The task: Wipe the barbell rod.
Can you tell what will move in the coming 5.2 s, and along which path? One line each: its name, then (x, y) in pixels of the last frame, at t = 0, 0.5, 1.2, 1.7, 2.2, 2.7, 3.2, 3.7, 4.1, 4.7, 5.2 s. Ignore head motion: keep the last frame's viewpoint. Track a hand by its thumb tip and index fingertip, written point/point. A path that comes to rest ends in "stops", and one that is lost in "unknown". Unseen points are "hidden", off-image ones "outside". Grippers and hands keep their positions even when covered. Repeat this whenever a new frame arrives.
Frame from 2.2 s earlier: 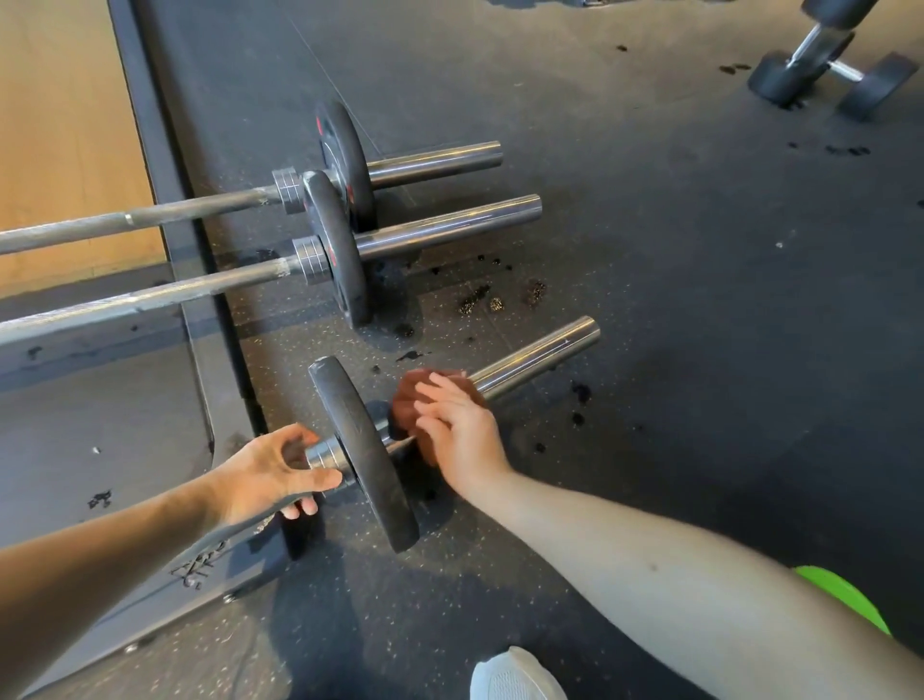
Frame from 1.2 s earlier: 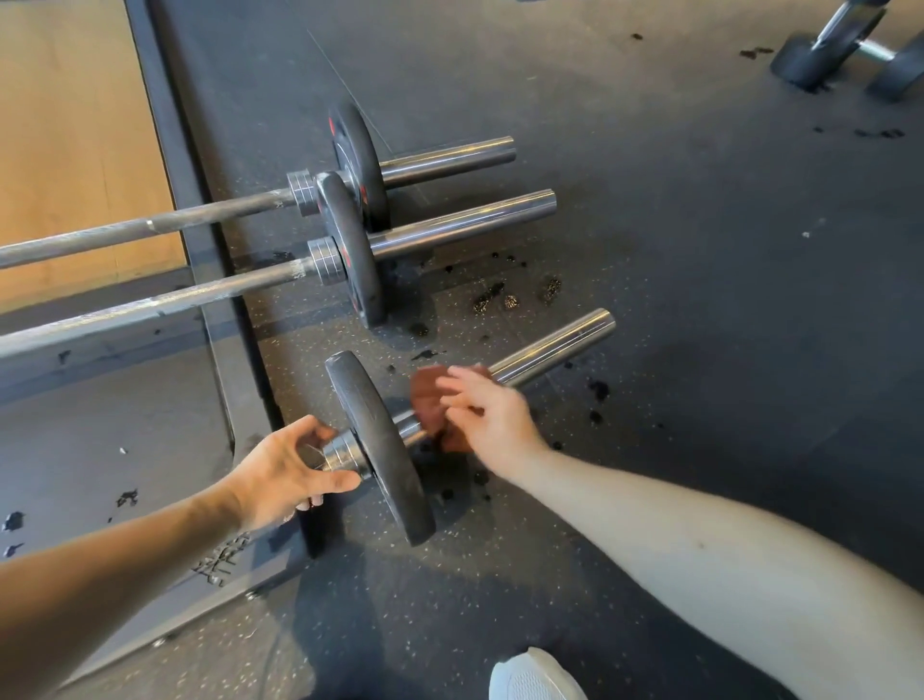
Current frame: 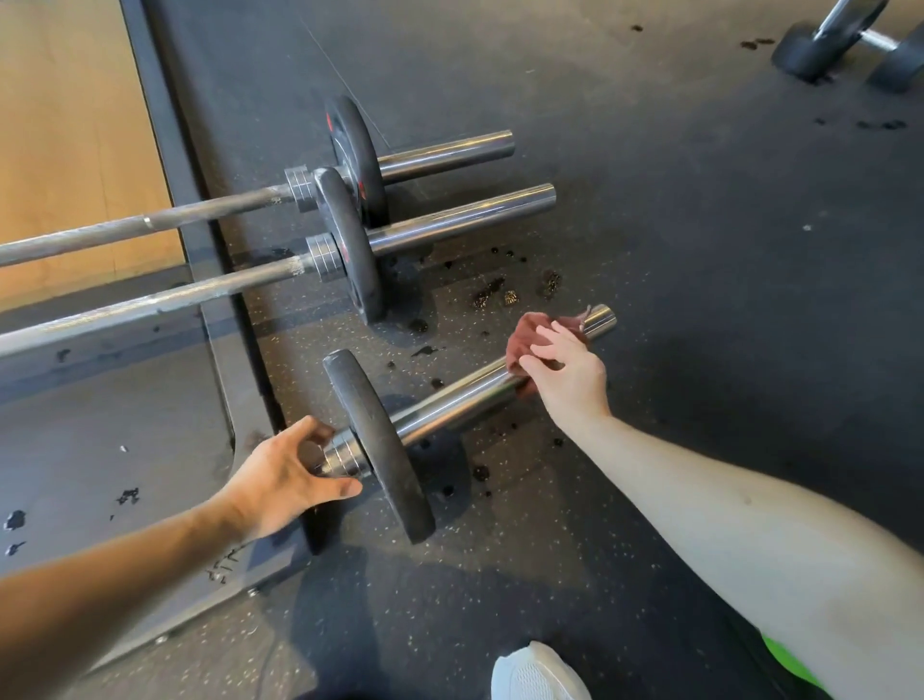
reddish-brown cleaning cloth: (534, 339) (506, 355) (461, 391) (465, 380) (412, 405) (550, 334) (427, 407) (496, 436) (450, 412) hidden hidden
steel barbell rod: (414, 423) (418, 419) (416, 421) (413, 415) (348, 450) (414, 425) (349, 457) (352, 453) (347, 454) (346, 454) (361, 476)
dark gray weight plate: (378, 446) (378, 446) (378, 446) (378, 446) (378, 446) (378, 446) (378, 446) (368, 451) (360, 457) (372, 446) (481, 422)
left hand: (358, 490)/(341, 446) (358, 472)/(343, 444) (376, 495)/(340, 438) (362, 479)/(342, 441) (362, 488)/(343, 448) (369, 482)/(351, 431) (357, 495)/(333, 428) (372, 500)/(345, 426) (366, 503)/(347, 432) (353, 498)/(344, 441) (370, 525)/(356, 467)
right hand: (517, 363)/(519, 348) (519, 368)/(508, 360) (473, 394)/(465, 382) (479, 397)/(472, 394) (432, 431)/(417, 426) (554, 349)/(550, 331) (439, 405)/(426, 396) (337, 494)/(402, 459) (349, 462)/(333, 372) (368, 428)/(354, 339) (478, 423)/(494, 325)

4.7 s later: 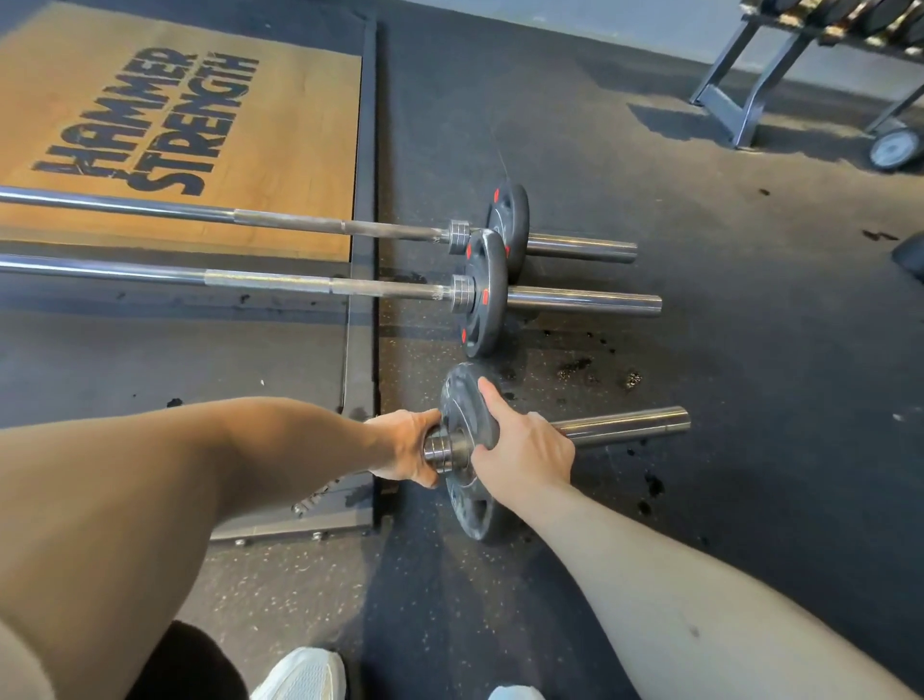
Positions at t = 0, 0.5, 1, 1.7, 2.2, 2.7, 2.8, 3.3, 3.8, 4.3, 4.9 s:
reddish-brown cleaning cloth: hidden hidden (515, 418) (462, 469) (458, 458) (459, 472) (471, 451) (483, 475) (455, 485) (492, 471) (461, 412)
steel barbell rod: (440, 450) (445, 473) (445, 465) (439, 463) (439, 464) (438, 461) (440, 466) (442, 459) (439, 451) (441, 457) (426, 416)
dark gray weight plate: (474, 449) (564, 465) (561, 445) (561, 445) (561, 445) (561, 445) (561, 445) (561, 445) (561, 445) (561, 445) (543, 399)
left hand: (436, 487)/(440, 440) (441, 515)/(441, 465) (448, 504)/(438, 448) (444, 506)/(435, 455) (447, 502)/(436, 455) (445, 501)/(435, 453) (446, 503)/(437, 455) (447, 498)/(438, 449) (446, 494)/(439, 443) (448, 494)/(435, 442) (442, 437)/(422, 415)
right hand: (478, 433)/(495, 362) (563, 464)/(600, 391) (517, 423)/(511, 391) (480, 448)/(460, 432) (471, 459)/(453, 445) (465, 456)/(445, 441) (473, 481)/(458, 446) (493, 503)/(494, 471) (461, 500)/(468, 474) (496, 484)/(501, 458) (463, 439)/(457, 419)

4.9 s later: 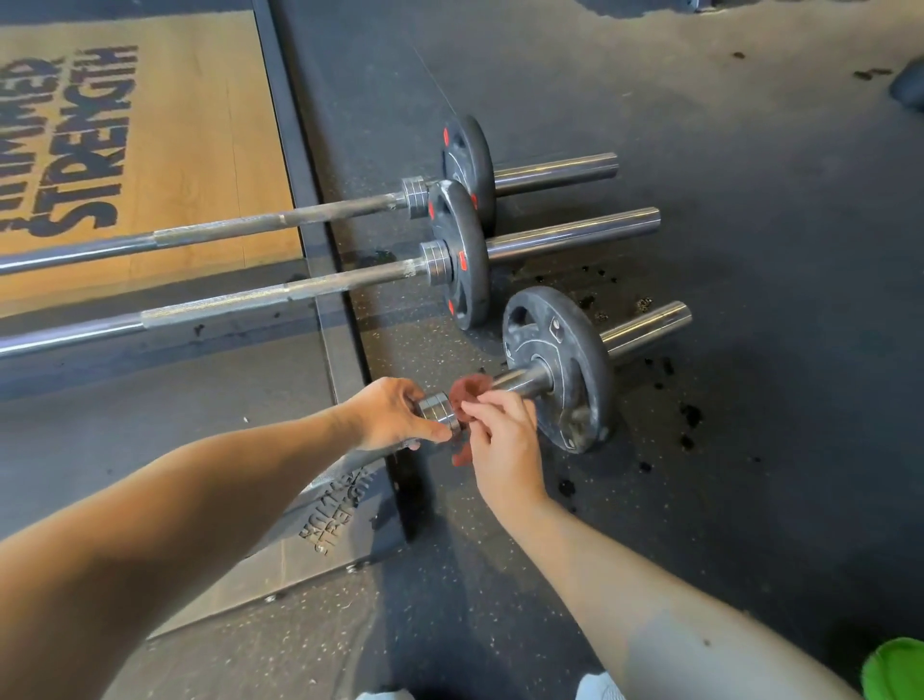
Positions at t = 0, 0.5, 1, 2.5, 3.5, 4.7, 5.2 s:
reddish-brown cleaning cloth: (468, 401) (459, 385) (489, 454) (573, 538) (501, 468) (439, 461) (434, 459)
steel barbell rod: (430, 416) (429, 408) (436, 415) (469, 475) (229, 645) (313, 539) (316, 531)
dark gray weight plate: (557, 368) (553, 357) (554, 366) (500, 464) (497, 451) stops
left hand: (454, 437)/(426, 414) (448, 419)/(422, 393) (449, 447)/(429, 417) (482, 518)/(451, 453) (322, 582)/(341, 503) (302, 551)/(313, 513) (285, 542)/(315, 505)
right hand: (478, 430)/(466, 410) (463, 407)/(454, 382) (505, 427)/(493, 438) (506, 489)/(518, 476) (431, 387)/(487, 424) (437, 505)/(434, 447) (436, 510)/(428, 461)

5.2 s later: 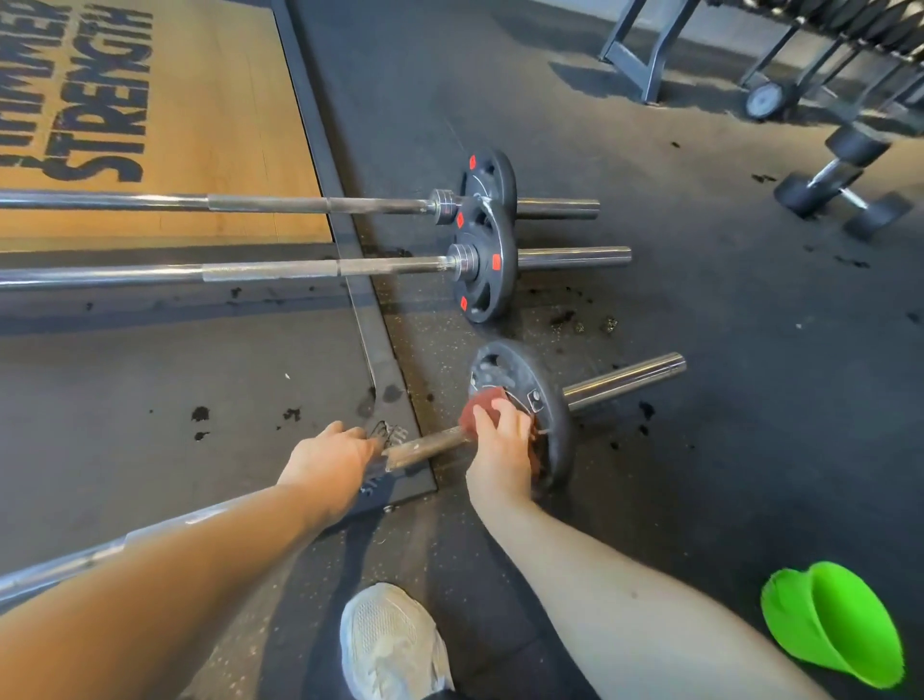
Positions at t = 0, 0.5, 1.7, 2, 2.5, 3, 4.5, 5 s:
reddish-brown cleaning cloth: (484, 410) (492, 428) (454, 453) (399, 471) (394, 470) (412, 462) (298, 505) (261, 507)
steel barbell rod: (390, 459) (394, 452) (306, 487) (300, 484) (301, 486) (307, 482) (233, 504) (127, 540)
left hand: (355, 470)/(378, 443) (363, 461)/(381, 441) (309, 489)/(296, 459) (299, 482)/(295, 469) (298, 482)/(286, 470) (300, 483)/(293, 472) (240, 503)/(241, 477) (118, 549)/(95, 540)
right hand: (483, 451)/(479, 412) (481, 431)/(497, 423) (472, 441)/(457, 424) (399, 454)/(399, 434) (405, 461)/(393, 443) (435, 456)/(424, 430) (304, 485)/(299, 455) (259, 494)/(250, 480)

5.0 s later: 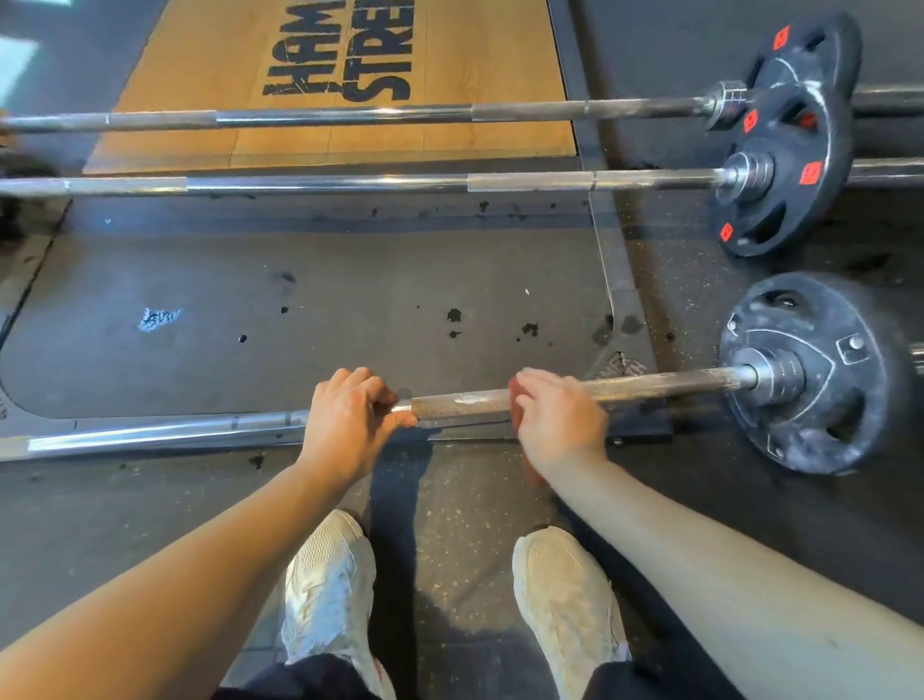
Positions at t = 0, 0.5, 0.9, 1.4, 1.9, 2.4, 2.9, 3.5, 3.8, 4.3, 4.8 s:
reddish-brown cleaning cloth: (520, 408) (552, 405) (531, 402) (509, 402) (509, 399) (427, 407) (419, 411) (483, 402) (534, 407) (589, 407) (638, 398)
steel barbell rod: (419, 408) (422, 408) (431, 407) (423, 408) (425, 408) (401, 408) (401, 410) (422, 407) (447, 405) (470, 400) (480, 399)
right hand: (521, 396)/(511, 382) (561, 389)/(554, 377) (554, 415)/(535, 398) (529, 417)/(515, 404) (516, 413)/(508, 402) (447, 411)/(438, 405) (433, 420)/(426, 407) (487, 388)/(482, 389) (557, 384)/(550, 377) (611, 407)/(595, 382) (673, 413)/(655, 371)

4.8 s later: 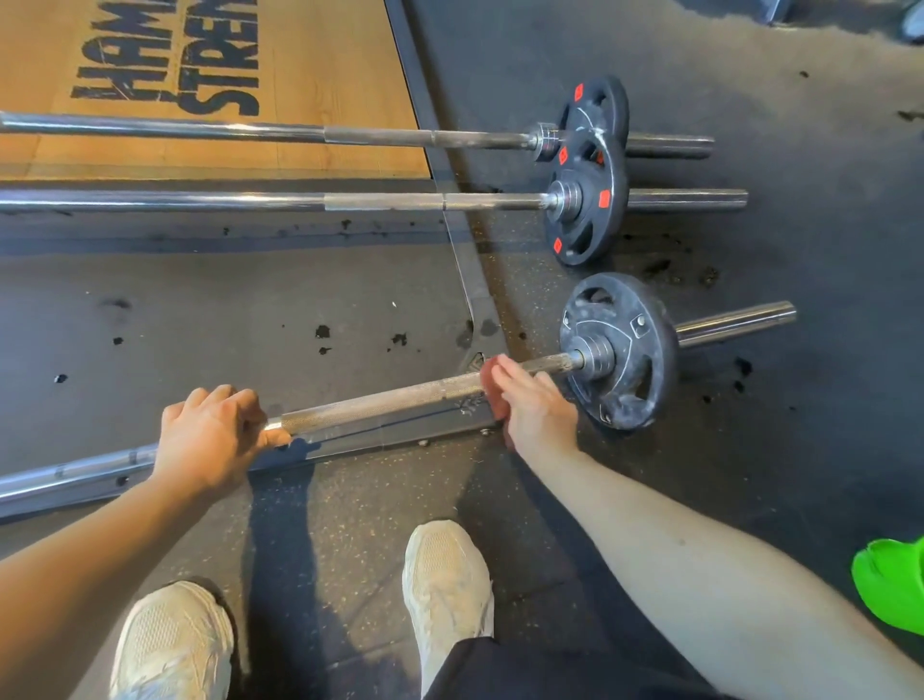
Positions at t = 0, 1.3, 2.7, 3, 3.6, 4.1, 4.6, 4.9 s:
reddish-brown cleaning cloth: (495, 390) (319, 431) (377, 422) (550, 379) (303, 446) (276, 337) (114, 438) (97, 462)
steel barbell rod: (354, 410) (280, 424) (327, 416) (349, 412) (268, 429) (205, 485) stops
left hand: (283, 433)/(264, 421) (287, 426)/(265, 415) (284, 433)/(262, 421) (292, 429)/(268, 418) (291, 424)/(268, 414) (194, 254)/(220, 323) (128, 346)/(103, 333) (118, 386)/(97, 353)
right hand: (523, 399)/(506, 364) (332, 420)/(314, 416) (390, 413)/(373, 393) (558, 363)/(550, 348) (304, 409)/(297, 400) (223, 253)/(230, 215) (298, 369)/(294, 276) (245, 404)/(238, 256)

